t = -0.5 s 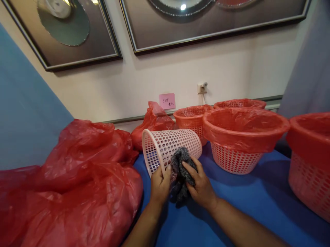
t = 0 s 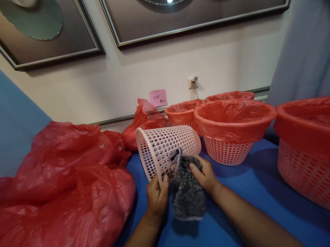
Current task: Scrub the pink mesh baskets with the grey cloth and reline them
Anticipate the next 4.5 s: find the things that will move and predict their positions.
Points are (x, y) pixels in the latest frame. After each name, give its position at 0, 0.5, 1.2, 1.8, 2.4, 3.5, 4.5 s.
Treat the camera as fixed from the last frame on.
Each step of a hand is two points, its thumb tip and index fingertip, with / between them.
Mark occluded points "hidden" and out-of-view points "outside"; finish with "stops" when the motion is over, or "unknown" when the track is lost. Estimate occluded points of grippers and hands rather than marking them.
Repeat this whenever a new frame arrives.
grey cloth: (187, 187) (198, 207) (194, 193) (166, 165) (173, 162) (174, 174) (193, 154)
left hand: (167, 176)/(170, 169) (169, 176)/(171, 170) (167, 178)/(170, 173) (160, 184)/(165, 175) unknown
right hand: (188, 169)/(184, 165) (191, 175)/(192, 168) (194, 203)/(191, 182) (163, 183)/(163, 159) (176, 176)/(169, 163) (175, 193)/(167, 179) (196, 152)/(198, 143)

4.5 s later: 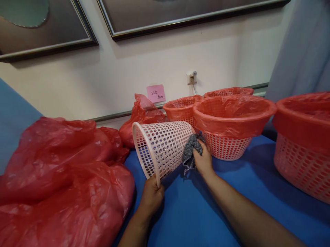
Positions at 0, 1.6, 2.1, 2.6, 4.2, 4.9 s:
pale pink mesh basket: (163, 146) (153, 153) (155, 147) (159, 147) (164, 148) (164, 144)
grey cloth: (191, 150) (187, 157) (169, 165) (188, 147) (191, 150) (166, 170)
left hand: (164, 186)/(173, 172) (178, 190)/(177, 167) (169, 175)/(171, 169) (168, 187)/(172, 172) (167, 182)/(172, 172) (166, 178)/(164, 167)
right hand: (194, 147)/(196, 139) (184, 154)/(190, 150) (173, 182)/(165, 171) (187, 157)/(186, 144) (188, 157)/(187, 145) (175, 184)/(164, 172)

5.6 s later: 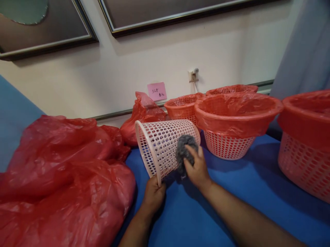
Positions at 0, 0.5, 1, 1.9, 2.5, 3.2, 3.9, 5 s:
grey cloth: (186, 152) (168, 168) (174, 160) (181, 153) (167, 170) (166, 173) (171, 163) (173, 166)
left hand: (168, 182)/(174, 173) (169, 181)/(166, 166) (170, 182)/(173, 173) unknown
right hand: (186, 160)/(184, 147) (173, 190)/(161, 179) (177, 176)/(172, 162) (182, 165)/(180, 152) (171, 197)/(160, 185) (170, 200)/(158, 187) (174, 182)/(166, 169) (173, 183)/(170, 164)

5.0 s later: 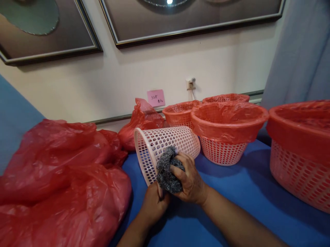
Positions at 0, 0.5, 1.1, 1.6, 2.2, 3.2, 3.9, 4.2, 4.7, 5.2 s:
pale pink mesh basket: (166, 150) (162, 151) (158, 153) (158, 152) (159, 151) (160, 153) (161, 152) (157, 152) stops
grey cloth: (170, 170) (166, 173) (179, 157) (168, 170) (163, 176) (186, 154) (177, 163) (187, 157) (195, 156) (174, 166)
right hand: (169, 187)/(167, 168) (177, 183)/(167, 174) (176, 170)/(182, 150) (171, 181)/(176, 160) (169, 183)/(159, 180) (186, 159)/(189, 146) (180, 168)/(179, 152) (187, 157)/(190, 146) (193, 151)/(197, 144) (179, 172)/(177, 156)

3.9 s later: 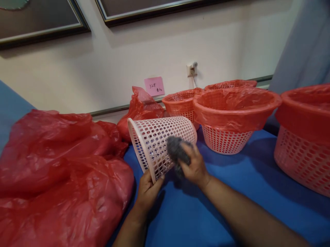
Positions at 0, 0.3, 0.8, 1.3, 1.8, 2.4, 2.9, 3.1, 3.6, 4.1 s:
grey cloth: (178, 154) (188, 147) (196, 147) (175, 157) (172, 161) (169, 164) (195, 147) (182, 148) (195, 145) (178, 155)
left hand: (165, 175)/(165, 165) (167, 175)/(167, 162) (168, 182)/(176, 165) unknown
right hand: (181, 159)/(180, 143) (188, 148)/(191, 136) (194, 141)/(198, 134) (180, 163)/(178, 147) (177, 168)/(175, 151) (176, 176)/(168, 160) (193, 142)/(196, 134) (184, 154)/(184, 139) (193, 141)/(197, 134) (182, 158)/(182, 143)

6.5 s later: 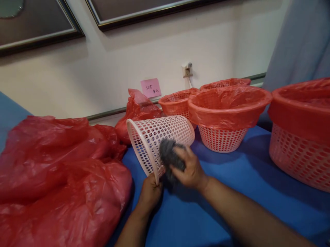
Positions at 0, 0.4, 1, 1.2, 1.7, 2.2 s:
grey cloth: (172, 158) (183, 152) (175, 157) (190, 144) (163, 168) (175, 152)
left hand: (167, 177)/(168, 170) (158, 173)/(159, 166) unknown
right hand: (174, 164)/(173, 147) (183, 149)/(184, 140) (178, 160)/(177, 145) (189, 142)/(192, 134) (170, 176)/(163, 160) (177, 159)/(178, 143)

